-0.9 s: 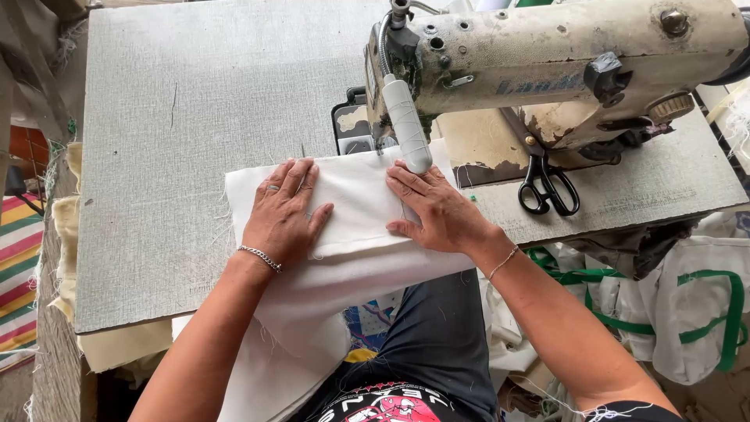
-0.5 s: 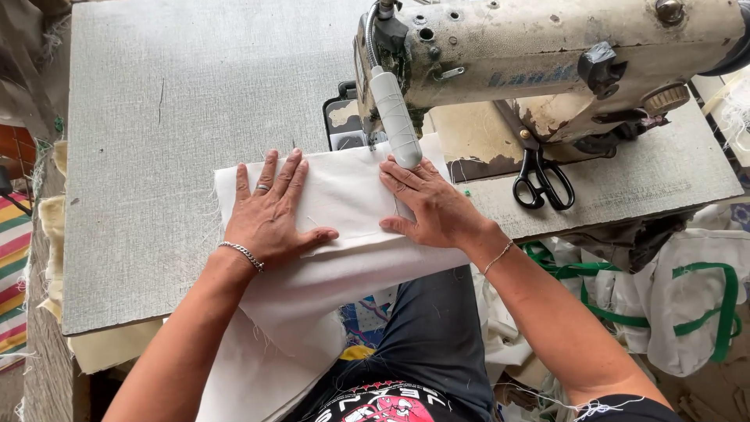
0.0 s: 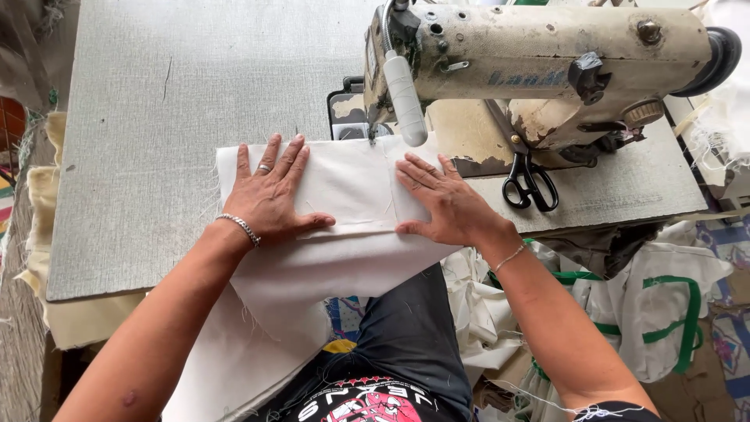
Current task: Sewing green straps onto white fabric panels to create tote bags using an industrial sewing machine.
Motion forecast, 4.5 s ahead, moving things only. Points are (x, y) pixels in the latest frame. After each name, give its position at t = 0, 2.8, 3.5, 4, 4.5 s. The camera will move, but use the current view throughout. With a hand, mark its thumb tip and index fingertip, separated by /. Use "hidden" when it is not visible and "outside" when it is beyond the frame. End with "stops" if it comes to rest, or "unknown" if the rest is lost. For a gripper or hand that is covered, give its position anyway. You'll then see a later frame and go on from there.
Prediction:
long green strap: hidden (280, 295) (357, 260) (383, 298) (387, 281)
left hand: (336, 223)/(306, 151) (72, 173)/(155, 188) (325, 184)/(348, 166) (367, 180)/(373, 178) (375, 168)/(368, 156)
right hand: (394, 232)/(394, 173) (394, 348)/(373, 306) (395, 321)/(386, 325) (396, 337)/(387, 315) (405, 284)/(374, 277)

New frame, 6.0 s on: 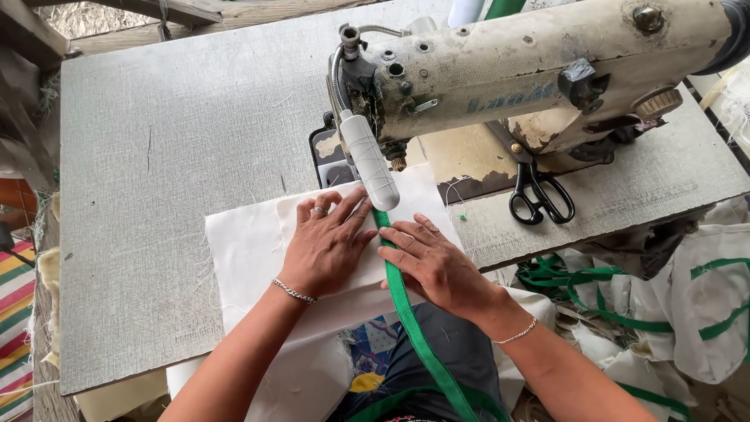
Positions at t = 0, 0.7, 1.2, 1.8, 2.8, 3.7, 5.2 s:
white fabric panel with pocket: (346, 264) (345, 264) (342, 268) (341, 259) (339, 269) (328, 230) (326, 209)
long green strap: (404, 311) (415, 311) (414, 311) (407, 307) (415, 344) (407, 305) (406, 311)
left hand: (377, 233)/(371, 202) (372, 234)/(368, 202) (372, 233)/(366, 198) (369, 228)/(363, 194) (382, 316)/(392, 281) (365, 255)/(367, 223) (360, 285)/(383, 261)
right hand: (386, 276)/(373, 248) (386, 281)/(376, 247) (390, 259)/(377, 241) (384, 254)/(372, 233) (409, 333)/(397, 307) (372, 269)/(372, 238) (394, 294)/(386, 273)

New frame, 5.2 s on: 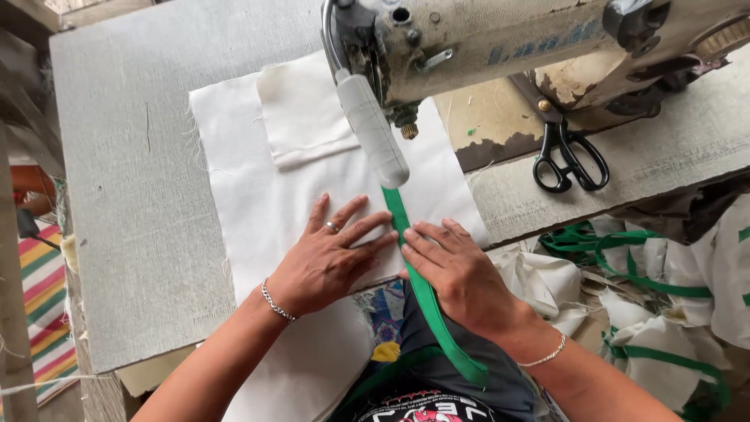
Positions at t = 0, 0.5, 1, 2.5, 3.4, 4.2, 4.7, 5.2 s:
white fabric panel with pocket: (334, 182) (310, 139) (312, 130) (415, 244) (433, 243) (436, 232) (433, 225) (427, 222)
long green strap: (422, 287) (410, 262) (409, 252) (372, 218) (403, 239) (409, 235) (408, 227) (404, 225)
left hand: (373, 261)/(396, 235) (365, 231)/(381, 213) (368, 230)/(380, 208) (377, 285)/(384, 254) (404, 276)/(397, 219) (403, 272)/(401, 216) (402, 265)/(396, 209) (397, 259)/(388, 201)
right hand: (409, 270)/(400, 248) (404, 233)/(388, 219) (412, 234)/(394, 223) (386, 223)/(392, 171) (385, 183)/(379, 160) (394, 179)/(408, 162) (390, 181)/(396, 145) (375, 178)/(406, 145)

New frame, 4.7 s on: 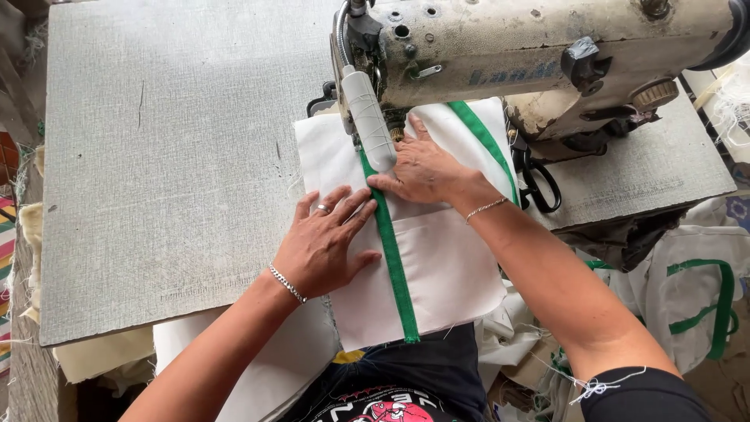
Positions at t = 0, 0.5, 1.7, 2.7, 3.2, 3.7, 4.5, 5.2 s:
white fabric panel with pocket: (408, 225) (403, 221) (409, 223) (406, 224) (404, 213) (399, 190) (396, 168) (395, 169)
long green strap: (384, 225) (382, 221) (385, 227) (383, 224) (380, 213) (374, 198) stops
left hand: (377, 256)/(376, 204) (373, 250)/(369, 197) (376, 265)/(376, 208) (382, 277)/(385, 240) (379, 272)/(383, 237) (366, 267)/(380, 236) (374, 288)/(387, 252) (379, 302)/(390, 257)
right hand: (372, 182)/(380, 151) (359, 174)/(390, 150) (364, 192)/(380, 140) (412, 324)/(396, 304) (413, 312)/(395, 295) (403, 282)/(383, 268) (393, 301)/(386, 251) (397, 298)/(387, 254)

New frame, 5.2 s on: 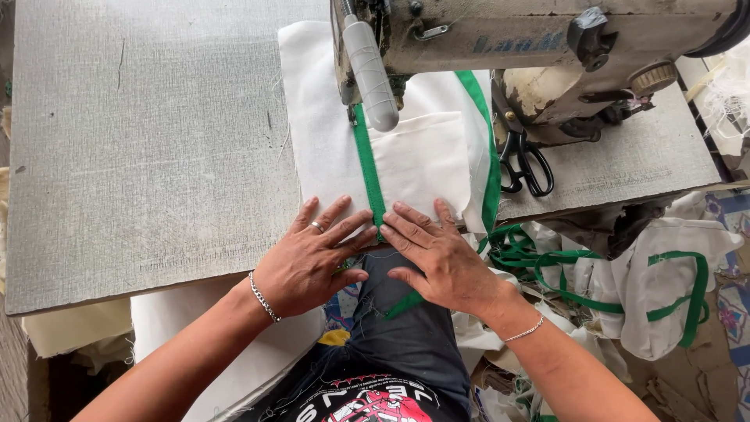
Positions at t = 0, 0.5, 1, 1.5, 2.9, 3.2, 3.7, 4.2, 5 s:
white fabric panel with pocket: (389, 141) (388, 132) (374, 111) (325, 54) (268, 250) (298, 246) (377, 226) (365, 230) (371, 220)
long green strap: (369, 170) (365, 166) (364, 158) (463, 203) (305, 331) (343, 314) (443, 277) (418, 282) (428, 276)
left hand: (368, 277)/(381, 233) (359, 273)/(369, 230) (360, 238)/(362, 202) (348, 162)/(351, 129) (315, 263)/(303, 249) (296, 222)/(306, 190) (361, 234)/(353, 188) (337, 243)/(336, 191) (347, 202)/(333, 156)
right hand: (386, 274)/(378, 229) (377, 274)/(370, 226) (373, 248)/(370, 198) (366, 164)/(376, 144) (314, 237)/(312, 207) (333, 205)/(343, 166) (409, 199)/(407, 152) (391, 211)/(401, 157) (394, 191)/(403, 138)

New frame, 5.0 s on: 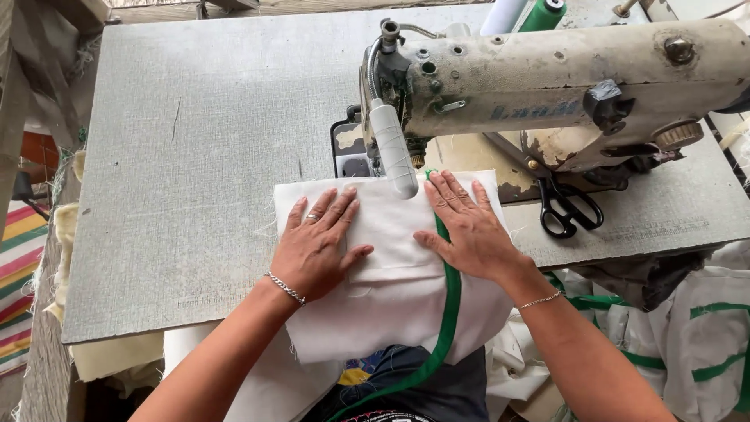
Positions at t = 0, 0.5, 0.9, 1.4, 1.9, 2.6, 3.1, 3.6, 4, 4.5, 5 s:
white fabric panel with pocket: (393, 264) (396, 256) (402, 255) (408, 251) (415, 249) (412, 248) (413, 248) (407, 246) (414, 248) stops
long green strap: (448, 322) (455, 315) (458, 314) (461, 319) (469, 322) (468, 319) (466, 323) (458, 348) (468, 363) (466, 375) outside
left hand: (370, 247)/(358, 202) (375, 248)/(368, 210) (378, 249)/(364, 206) (384, 243)/(364, 198) (391, 234)/(369, 185) (392, 238)/(366, 184) (391, 236)/(367, 183) (395, 240)/(373, 184) (462, 394)/(443, 394) outside outside
right hand: (415, 237)/(425, 186) (427, 218)/(435, 178) (435, 214)/(437, 181) (439, 213)/(438, 179) (447, 210)/(446, 175) (447, 205)/(447, 172) (446, 205)/(446, 172) (464, 363)/(461, 368) (460, 374)/(464, 385) (472, 358)/(496, 386) outside

